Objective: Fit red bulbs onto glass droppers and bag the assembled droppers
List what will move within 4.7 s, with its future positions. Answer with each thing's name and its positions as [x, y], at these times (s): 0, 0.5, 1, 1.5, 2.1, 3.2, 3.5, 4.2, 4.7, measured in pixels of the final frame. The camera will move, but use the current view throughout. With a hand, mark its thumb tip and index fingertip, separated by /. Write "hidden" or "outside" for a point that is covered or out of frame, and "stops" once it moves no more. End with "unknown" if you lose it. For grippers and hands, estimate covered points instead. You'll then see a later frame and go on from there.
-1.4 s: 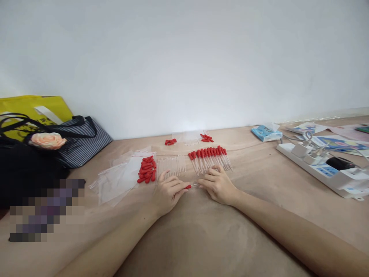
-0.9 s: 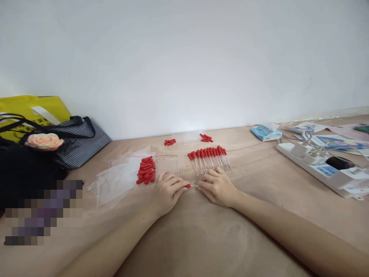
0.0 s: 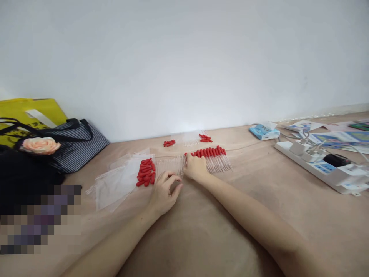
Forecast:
red rubber bulb: hidden hidden hidden hidden [144, 167] [189, 190] [189, 189] [185, 184] [183, 185]
clear glass dropper tube: hidden hidden hidden hidden hidden [202, 178] [204, 178] [197, 183] [193, 187]
left hand: [179, 184]/[181, 183] [179, 185]/[180, 184] [180, 185]/[181, 186] [180, 185]/[181, 186] [151, 169]/[146, 171] [184, 193]/[188, 190] [191, 190]/[193, 190] [188, 186]/[191, 184] [186, 185]/[188, 188]
right hand: [187, 165]/[188, 160] [193, 161]/[192, 159] [188, 164]/[188, 161] [191, 164]/[191, 165] [183, 163]/[184, 162] [211, 180]/[203, 178] [208, 180]/[202, 178] [203, 187]/[196, 186] [199, 190]/[192, 189]

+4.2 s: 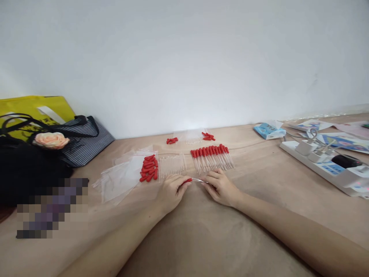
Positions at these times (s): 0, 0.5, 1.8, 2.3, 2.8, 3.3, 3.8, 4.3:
red rubber bulb: [187, 181] [184, 181] [186, 185] [190, 163] [189, 153] [190, 153] hidden hidden
clear glass dropper tube: [199, 180] [195, 184] [198, 183] [200, 169] hidden hidden hidden hidden
left hand: [189, 183]/[192, 181] [187, 182]/[189, 184] [190, 186]/[191, 187] [179, 176]/[176, 167] [177, 177]/[177, 177] [149, 157]/[148, 157] [154, 156]/[152, 157] [159, 155]/[158, 154]
right hand: [204, 184]/[198, 183] [200, 187]/[194, 185] [202, 185]/[199, 184] [202, 172]/[202, 176] [190, 161]/[190, 157] [186, 161]/[189, 161] [182, 163]/[184, 162] [197, 162]/[196, 163]

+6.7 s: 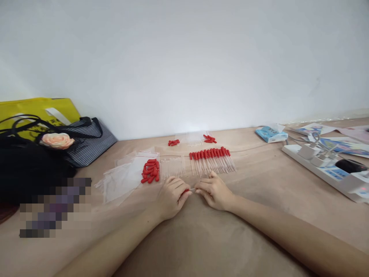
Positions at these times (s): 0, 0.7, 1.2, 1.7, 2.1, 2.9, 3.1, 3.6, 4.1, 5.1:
red rubber bulb: [186, 191] [184, 186] [184, 187] [183, 185] [185, 186] [191, 155] [191, 155] hidden hidden hidden
red rubber bulb: hidden hidden hidden hidden hidden hidden hidden hidden [147, 168] [183, 182]
left hand: [191, 192]/[190, 195] [188, 189]/[189, 188] [188, 188]/[189, 189] [188, 187]/[189, 183] [187, 187]/[187, 189] [176, 176]/[162, 159] [173, 175]/[163, 160] [153, 165]/[149, 167] [157, 168]/[151, 172] [186, 184]/[187, 184]
right hand: [198, 190]/[196, 193] [202, 187]/[199, 188] [201, 187]/[198, 189] [200, 187]/[196, 188] [202, 187]/[200, 189] [193, 162]/[193, 158] [193, 163]/[193, 160] [182, 165]/[185, 164] unknown

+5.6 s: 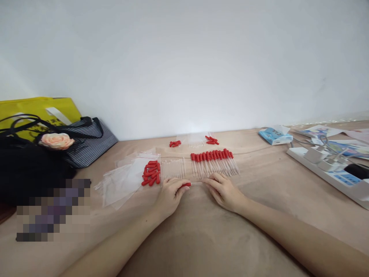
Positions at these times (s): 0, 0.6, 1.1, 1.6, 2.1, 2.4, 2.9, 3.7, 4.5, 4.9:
red rubber bulb: [186, 185] [183, 185] [187, 190] [188, 194] [187, 191] [190, 182] [222, 155] hidden hidden hidden
clear glass dropper tube: [198, 182] [197, 185] [198, 188] [198, 193] [198, 189] [202, 184] hidden hidden hidden hidden
pile of red rubber bulbs: [152, 173] [152, 173] [152, 173] [152, 173] [152, 173] [152, 173] [152, 173] [154, 175] [164, 179] [165, 178]
left hand: [188, 187]/[191, 185] [188, 186]/[189, 187] [191, 191]/[191, 194] [192, 194]/[193, 198] [191, 191]/[192, 193] [185, 185]/[185, 173] [181, 182]/[181, 175] [157, 161]/[160, 159] [169, 165]/[171, 166] [166, 163]/[168, 163]
right hand: [210, 187]/[201, 183] [207, 192]/[198, 187] [212, 191]/[198, 190] [204, 194]/[197, 195] [202, 191]/[197, 190] [207, 188]/[203, 188] [222, 159]/[219, 158] [189, 164]/[191, 163] [191, 166]/[194, 166] [220, 182]/[222, 186]

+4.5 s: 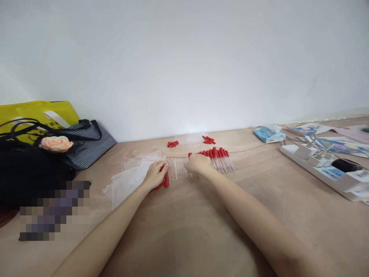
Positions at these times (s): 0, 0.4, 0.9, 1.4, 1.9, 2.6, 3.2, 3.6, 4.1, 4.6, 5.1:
red rubber bulb: hidden hidden [162, 182] [186, 184] [189, 191] [185, 185] [187, 193] [190, 197] [188, 190] [209, 153] hidden
clear glass dropper tube: hidden [211, 175] [206, 176] [212, 174] [201, 180] [196, 187] [197, 192] [198, 196] [198, 189] hidden hidden
left hand: [168, 164]/[169, 166] [164, 163]/[166, 163] [171, 186]/[166, 183] [180, 188]/[181, 186] [192, 192]/[194, 192] [187, 186]/[190, 187] [190, 194]/[191, 196] [193, 198]/[194, 199] [190, 195]/[190, 191] [170, 182]/[169, 185] [174, 189]/[168, 190]
right hand: [188, 165]/[191, 165] [216, 180]/[217, 183] [213, 183]/[205, 176] [216, 178]/[212, 179] [210, 183]/[203, 181] [204, 192]/[199, 192] [206, 193]/[202, 194] [203, 195]/[201, 199] [205, 190]/[203, 193] [212, 159]/[210, 157] [183, 174]/[186, 177]

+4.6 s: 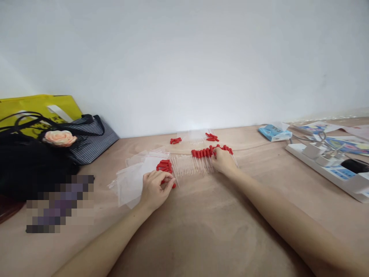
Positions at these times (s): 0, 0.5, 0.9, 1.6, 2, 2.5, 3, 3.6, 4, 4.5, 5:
red rubber bulb: hidden hidden [168, 184] [181, 184] [187, 182] [187, 182] [188, 187] [189, 191] [191, 194] [188, 187] [226, 148]
clear glass dropper tube: hidden hidden [178, 177] [197, 183] [200, 178] [198, 182] [197, 187] [197, 189] [198, 193] [200, 186] [233, 157]
left hand: [173, 179]/[172, 181] [177, 186]/[171, 186] [166, 187]/[170, 181] [183, 184]/[186, 185] [190, 184]/[193, 180] [191, 185]/[192, 184] [191, 188]/[191, 191] [192, 192]/[191, 195] [195, 195]/[194, 199] [192, 190]/[193, 190] [189, 187]/[189, 171]
right hand: [215, 156]/[213, 154] [186, 171]/[189, 174] [180, 183]/[182, 181] [203, 185]/[207, 186] [208, 182]/[200, 178] [205, 186]/[197, 181] [206, 188]/[196, 186] [207, 188]/[203, 191] [203, 192]/[200, 195] [204, 188]/[199, 187] [225, 158]/[223, 157]

